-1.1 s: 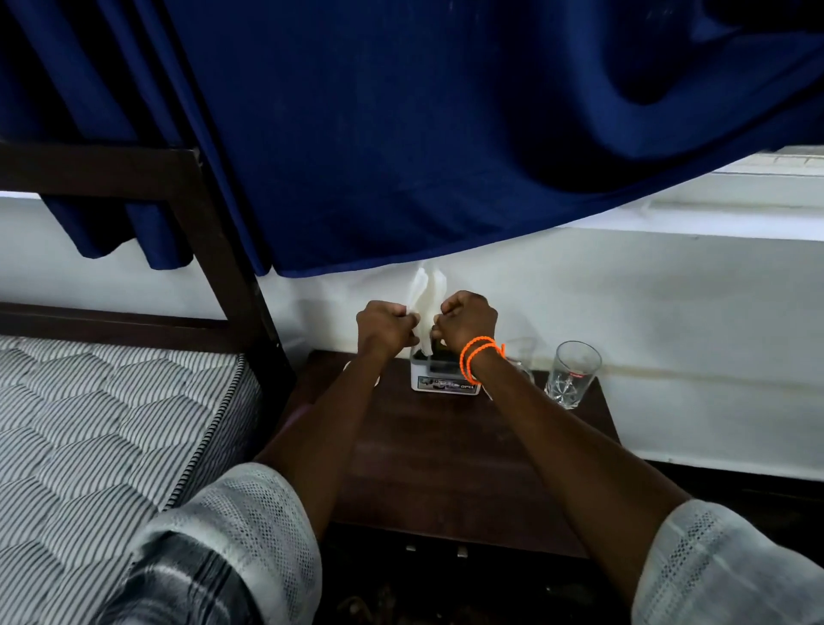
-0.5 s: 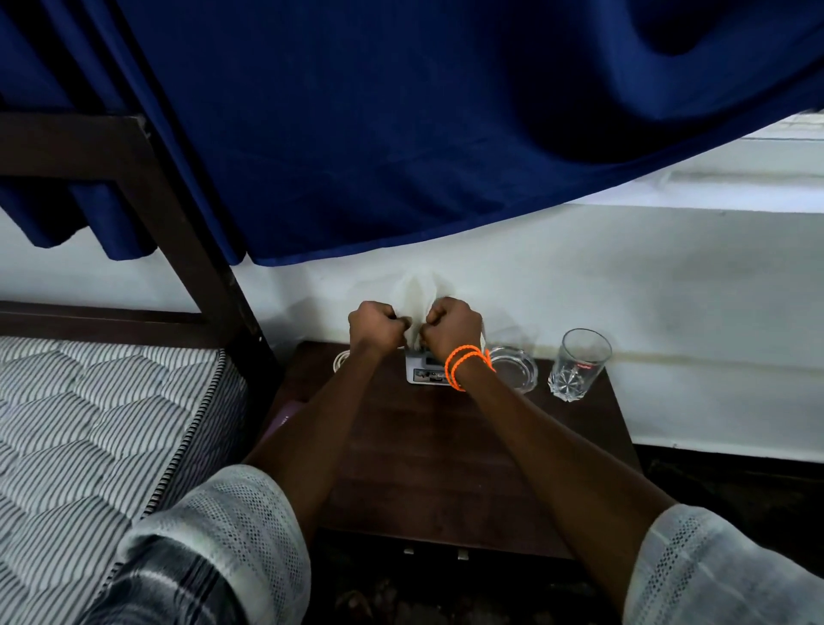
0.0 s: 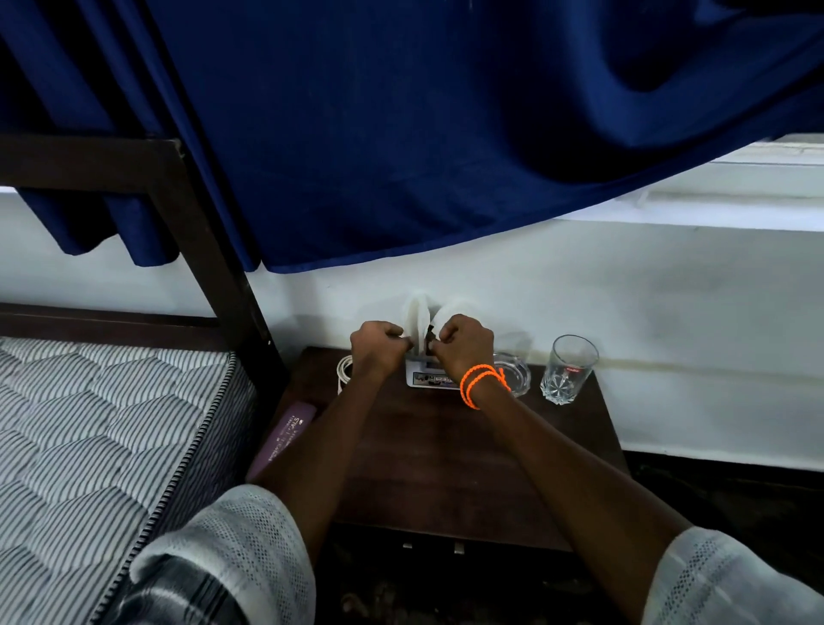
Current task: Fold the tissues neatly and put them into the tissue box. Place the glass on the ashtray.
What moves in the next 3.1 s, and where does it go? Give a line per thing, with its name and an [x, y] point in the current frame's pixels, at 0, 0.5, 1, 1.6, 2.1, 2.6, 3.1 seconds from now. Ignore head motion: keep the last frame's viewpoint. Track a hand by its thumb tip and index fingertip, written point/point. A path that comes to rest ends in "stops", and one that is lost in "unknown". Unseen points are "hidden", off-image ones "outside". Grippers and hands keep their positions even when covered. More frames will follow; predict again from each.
clear drinking glass: [568, 369] [568, 369] [568, 369] [572, 366] [531, 344] [512, 355] [509, 355]
left hand: [411, 341]/[400, 333] [508, 371]/[493, 372] [562, 385]/[537, 353] [562, 382]/[560, 354] [528, 358]/[519, 329] [509, 364]/[500, 345] [505, 365]/[499, 351]
right hand: [436, 348]/[441, 344] [535, 375]/[536, 373] [576, 386]/[595, 383] [569, 386]/[585, 355] [527, 361]/[547, 331] [504, 373]/[524, 340] [501, 373]/[521, 341]

